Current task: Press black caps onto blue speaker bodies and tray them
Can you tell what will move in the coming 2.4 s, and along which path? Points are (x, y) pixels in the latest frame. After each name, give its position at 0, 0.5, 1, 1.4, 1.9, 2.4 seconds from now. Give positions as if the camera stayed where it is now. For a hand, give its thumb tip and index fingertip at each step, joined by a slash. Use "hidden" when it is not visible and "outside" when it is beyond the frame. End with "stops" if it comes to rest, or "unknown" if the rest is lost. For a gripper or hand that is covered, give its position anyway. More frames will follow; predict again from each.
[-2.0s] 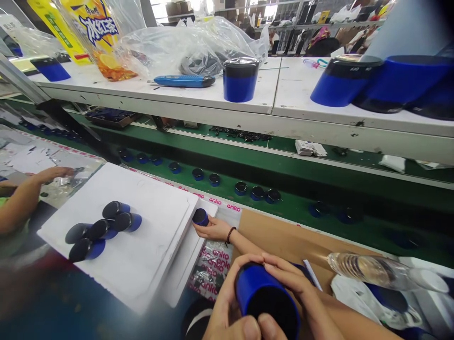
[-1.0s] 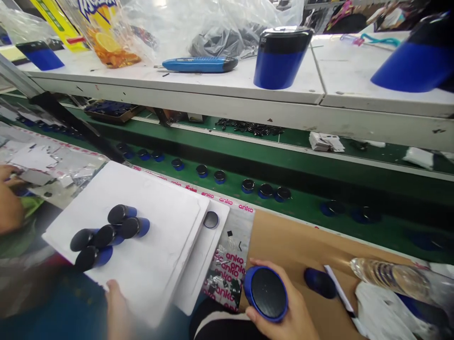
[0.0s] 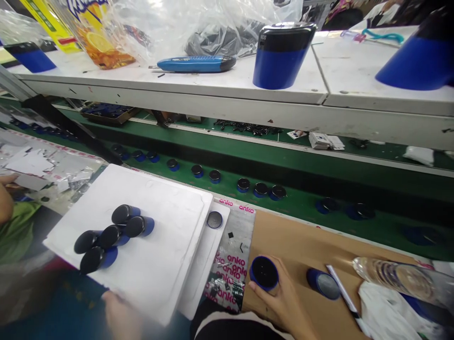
blue speaker with black cap: (264, 274) (290, 284) (301, 289) stops
blue speaker with black cap: (214, 220) (214, 220) (218, 220) (219, 220) (244, 240) (290, 296)
left hand: (111, 282)/(105, 281) (220, 232)/(224, 214) (217, 224)/(217, 213) (219, 225)/(220, 213) (244, 249)/(239, 219) (289, 293)/(288, 248)
right hand: (253, 276)/(259, 259) (277, 284)/(286, 269) (286, 286)/(297, 272) stops

